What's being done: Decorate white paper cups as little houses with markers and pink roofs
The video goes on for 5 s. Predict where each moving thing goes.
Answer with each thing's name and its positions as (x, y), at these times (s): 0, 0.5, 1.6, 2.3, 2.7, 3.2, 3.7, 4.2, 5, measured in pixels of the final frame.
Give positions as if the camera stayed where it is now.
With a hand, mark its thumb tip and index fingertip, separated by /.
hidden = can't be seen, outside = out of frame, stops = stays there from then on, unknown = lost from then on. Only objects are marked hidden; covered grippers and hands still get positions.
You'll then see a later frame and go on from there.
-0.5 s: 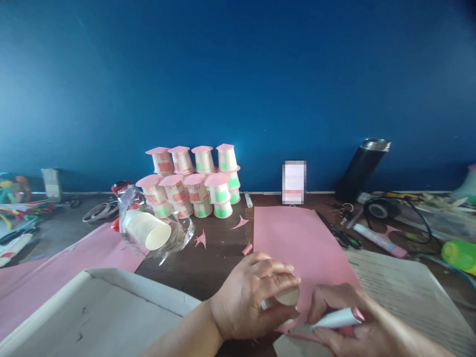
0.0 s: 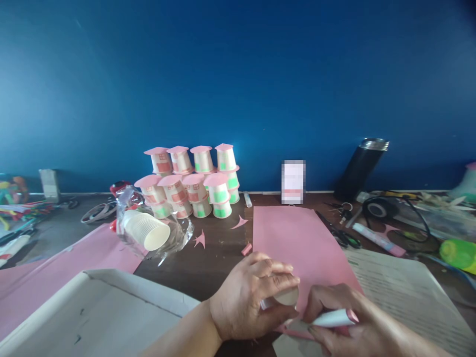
white marker with pink tip: (326, 320) (324, 320) (327, 316) (329, 307) (329, 302) (329, 296) (329, 292) (327, 287) (325, 279)
right hand: (308, 333)/(306, 323) (311, 336)/(308, 331) (315, 323)/(318, 327) (326, 315)/(322, 318) (329, 309)/(325, 314) (331, 305)/(324, 306) (328, 298)/(323, 301) (320, 291)/(321, 296) (314, 282)/(320, 289)

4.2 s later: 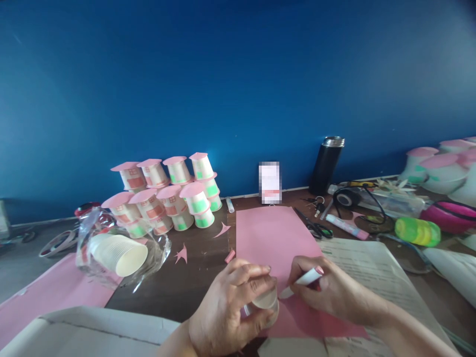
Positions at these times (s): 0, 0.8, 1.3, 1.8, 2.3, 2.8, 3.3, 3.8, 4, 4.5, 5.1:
white marker with pink tip: (303, 281) (301, 274) (299, 271) (298, 271) (296, 268) (291, 264) (289, 262) (287, 261) (285, 257) (281, 252) (271, 250)
right hand: (298, 286)/(299, 291) (291, 278)/(297, 285) (288, 276)/(296, 282) (288, 275)/(294, 282) (285, 272)/(289, 278) (278, 267)/(283, 275) (273, 266)/(277, 273) (272, 266)/(279, 274) (270, 265)/(278, 271) (268, 262)/(276, 265) (261, 264)/(264, 264)

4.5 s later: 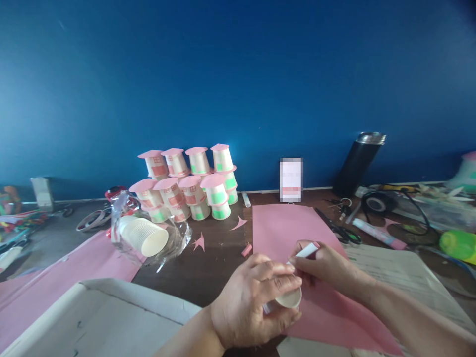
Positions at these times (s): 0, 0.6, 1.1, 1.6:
white marker with pink tip: (305, 253) (293, 249) (280, 246) (271, 246)
right hand: (290, 261)/(298, 265) (281, 262)/(285, 263) (273, 261)/(282, 264) (267, 263)/(282, 262)

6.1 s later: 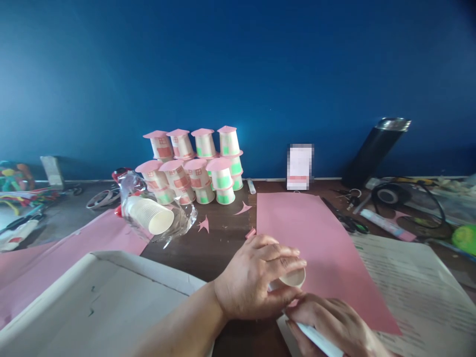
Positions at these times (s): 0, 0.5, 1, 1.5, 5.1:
plain white paper cup: (290, 279) (290, 279) (290, 279) (290, 280) (268, 211)
left hand: (305, 296)/(305, 265) (306, 295)/(305, 265) (305, 295)/(305, 265) (304, 295)/(306, 266) (254, 220)/(249, 213)

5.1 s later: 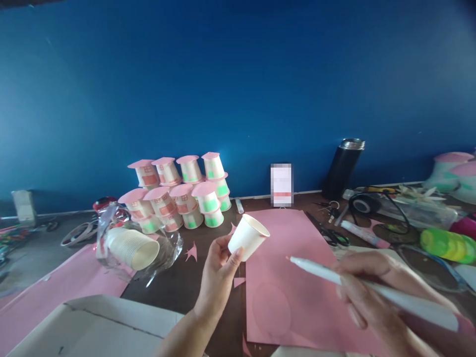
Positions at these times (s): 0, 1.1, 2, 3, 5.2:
white marker with pink tip: hidden (316, 266) (305, 269) (341, 226) (329, 223)
plain white paper cup: (248, 238) (241, 228) stops
pink marker cap: hidden (241, 257) (266, 270) (313, 222) (314, 214)
black-handled scissors: (329, 235) (329, 235) (329, 235) (329, 235) (340, 234)
pink paper sheet: (294, 273) (294, 273) (294, 273) (294, 273) (296, 260)
left hand: (238, 246)/(234, 238) (238, 257)/(239, 261) (262, 275)/(269, 269) (258, 276)/(266, 256) (243, 263)/(252, 261)

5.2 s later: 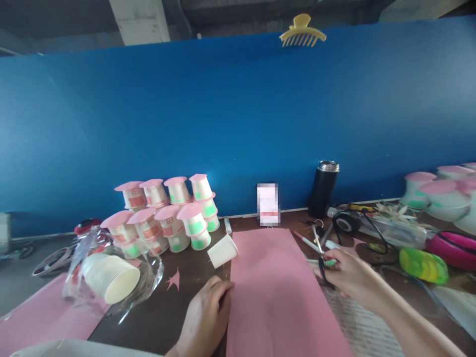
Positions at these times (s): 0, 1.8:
black-handled scissors: (323, 257) (351, 273)
pink paper sheet: (277, 288) (314, 289)
left hand: (226, 291)/(236, 289) (265, 321)/(282, 325)
right hand: (321, 268)/(321, 263) (348, 275)/(313, 249)

